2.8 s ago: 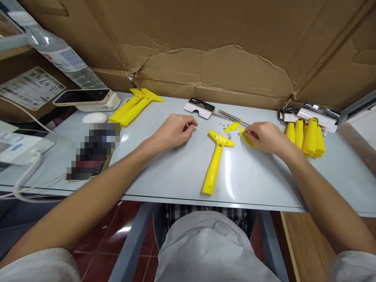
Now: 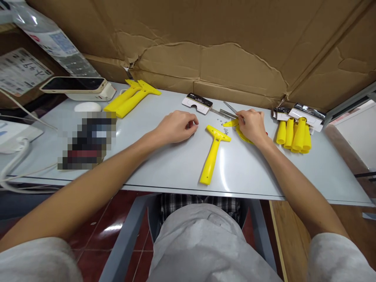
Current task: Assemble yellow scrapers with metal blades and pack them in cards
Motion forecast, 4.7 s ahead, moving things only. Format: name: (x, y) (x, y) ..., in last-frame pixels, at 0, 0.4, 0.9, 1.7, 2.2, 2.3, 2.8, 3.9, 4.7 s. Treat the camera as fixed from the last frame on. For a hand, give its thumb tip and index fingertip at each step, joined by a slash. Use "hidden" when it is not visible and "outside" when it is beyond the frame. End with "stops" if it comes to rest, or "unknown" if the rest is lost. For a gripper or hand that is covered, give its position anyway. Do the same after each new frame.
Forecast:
yellow scraper handle: (212, 154) (212, 154) (212, 154) (212, 154) (212, 154) (212, 154) (212, 154) (202, 153) (204, 156)
metal scraper blade: hidden (228, 113) (221, 116) (215, 127) (226, 125) (230, 123) (230, 130) (224, 132) (226, 129)
left hand: (195, 127)/(196, 127) (195, 126)/(196, 126) (198, 120)/(201, 116) (204, 123)/(203, 126) (213, 133)/(209, 137) (212, 135)/(210, 136) (211, 140)/(213, 121) (209, 125)/(200, 119) (211, 127)/(204, 123)
right hand: (241, 118)/(235, 116) (240, 117)/(235, 116) (232, 121)/(228, 119) (226, 129)/(224, 128) (227, 124)/(225, 129) (231, 120)/(230, 126) (228, 123)/(225, 127) (223, 129)/(221, 136) (224, 127)/(219, 128)

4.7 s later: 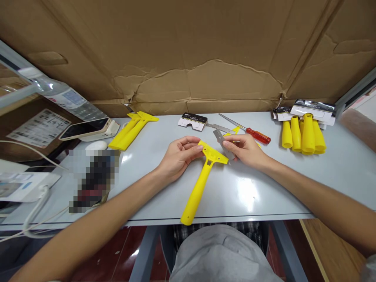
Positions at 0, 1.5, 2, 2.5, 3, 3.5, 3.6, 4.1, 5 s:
yellow scraper handle: (203, 177) (210, 185) (210, 186) (215, 192) (213, 183) stops
metal scraper blade: (223, 143) (215, 152) (215, 153) (213, 156) (212, 148) stops
left hand: (205, 146)/(199, 141) (211, 152)/(201, 150) (213, 155)/(202, 151) (210, 153)/(201, 146) (204, 146)/(194, 140) (206, 149)/(197, 141) (206, 148)/(196, 140) (207, 150)/(196, 142) (204, 147)/(197, 141)
right hand: (219, 143)/(217, 143) (216, 154)/(214, 152) (214, 155)/(215, 155) (213, 156)/(214, 156) (218, 151)/(220, 148) (219, 151)/(221, 148) (219, 152)/(221, 146) (221, 153)/(223, 147) (220, 150)/(221, 147)

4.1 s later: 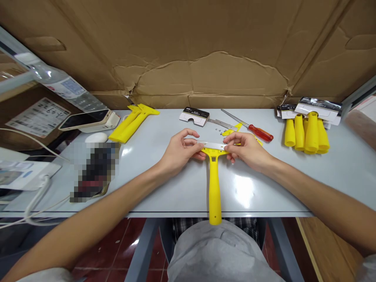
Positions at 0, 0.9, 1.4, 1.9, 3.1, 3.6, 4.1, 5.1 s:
yellow scraper handle: (214, 180) (214, 178) (215, 176) (214, 175) (221, 181) (221, 175) stops
yellow blade cover plate: (259, 143) (259, 143) (259, 143) (240, 144) hidden (242, 146) (244, 138) (229, 133)
left hand: (208, 145)/(198, 137) (205, 143)/(198, 136) (204, 141)/(196, 135) (204, 140)/(196, 134) (205, 145)/(199, 135) (203, 143)/(197, 134) (201, 141)/(196, 133) (202, 140)/(197, 133)
right hand: (222, 149)/(224, 143) (222, 146)/(223, 143) (249, 133)/(248, 133) (239, 150)/(244, 145) (225, 150)/(226, 152) (234, 136)/(235, 135) (247, 144)/(243, 136) (238, 125)/(242, 123)

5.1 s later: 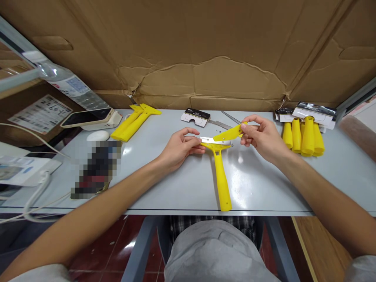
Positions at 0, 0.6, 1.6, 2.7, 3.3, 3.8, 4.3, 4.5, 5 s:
yellow blade cover plate: (229, 134) (220, 136) (217, 141) (217, 143) (217, 145) (216, 147) (217, 147) (218, 147) (217, 144)
right hand: (238, 126)/(242, 125) (233, 133)/(233, 133) (228, 138)/(230, 139) (226, 142)/(228, 138) (228, 144)/(228, 134) (226, 146)/(226, 139) (226, 146)/(228, 137) (226, 146)/(227, 138) (243, 135)/(239, 135)

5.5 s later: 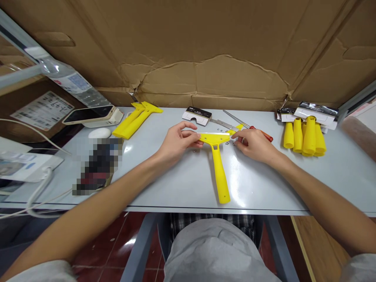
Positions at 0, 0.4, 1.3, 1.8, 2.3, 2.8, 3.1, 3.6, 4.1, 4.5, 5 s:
yellow scraper handle: (219, 166) (218, 166) (219, 168) (227, 179) (228, 180) (226, 180) stops
metal scraper blade: (215, 133) (215, 133) (216, 135) (220, 144) (215, 143) stops
yellow blade cover plate: (215, 139) (215, 139) (216, 140) (223, 150) (221, 150) stops
small screw: hidden hidden hidden (230, 136) (220, 146) (219, 148) (218, 147) (216, 149) stops
left hand: (203, 136)/(195, 130) (204, 136)/(195, 129) (205, 137)/(197, 131) (213, 145)/(203, 140) stops
right hand: (239, 143)/(232, 140) (234, 143)/(230, 143) (241, 142)/(235, 142) (232, 134)/(231, 134) (222, 146)/(220, 148) (222, 147)/(219, 148) (227, 149)/(219, 149) (223, 152)/(215, 150) stops

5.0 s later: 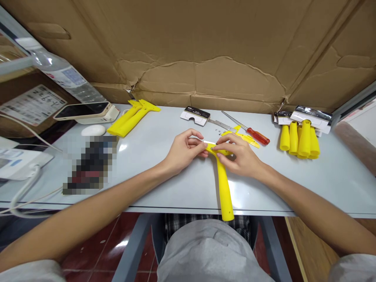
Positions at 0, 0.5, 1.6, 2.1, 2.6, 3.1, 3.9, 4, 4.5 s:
yellow scraper handle: (223, 178) (222, 178) (221, 174) (218, 176) (217, 176) (217, 176) (200, 161) (200, 159) (202, 157)
metal scraper blade: (211, 143) (211, 143) (219, 139) (220, 141) (220, 141) (220, 141) (222, 144) (221, 142) (219, 143)
left hand: (211, 145)/(201, 139) (211, 145)/(201, 139) (210, 141)/(199, 137) (212, 142)/(204, 140) (211, 142)/(201, 139) (210, 142)/(200, 136) (212, 161)/(218, 139) (211, 160)/(217, 138) (205, 159)/(215, 144)
right hand: (218, 154)/(213, 151) (218, 154)/(211, 150) (219, 146)/(219, 148) (219, 148)/(219, 149) (217, 148)/(219, 150) (218, 148)/(219, 149) (215, 152)/(217, 145) (215, 153)/(216, 146) (214, 147)/(216, 147)

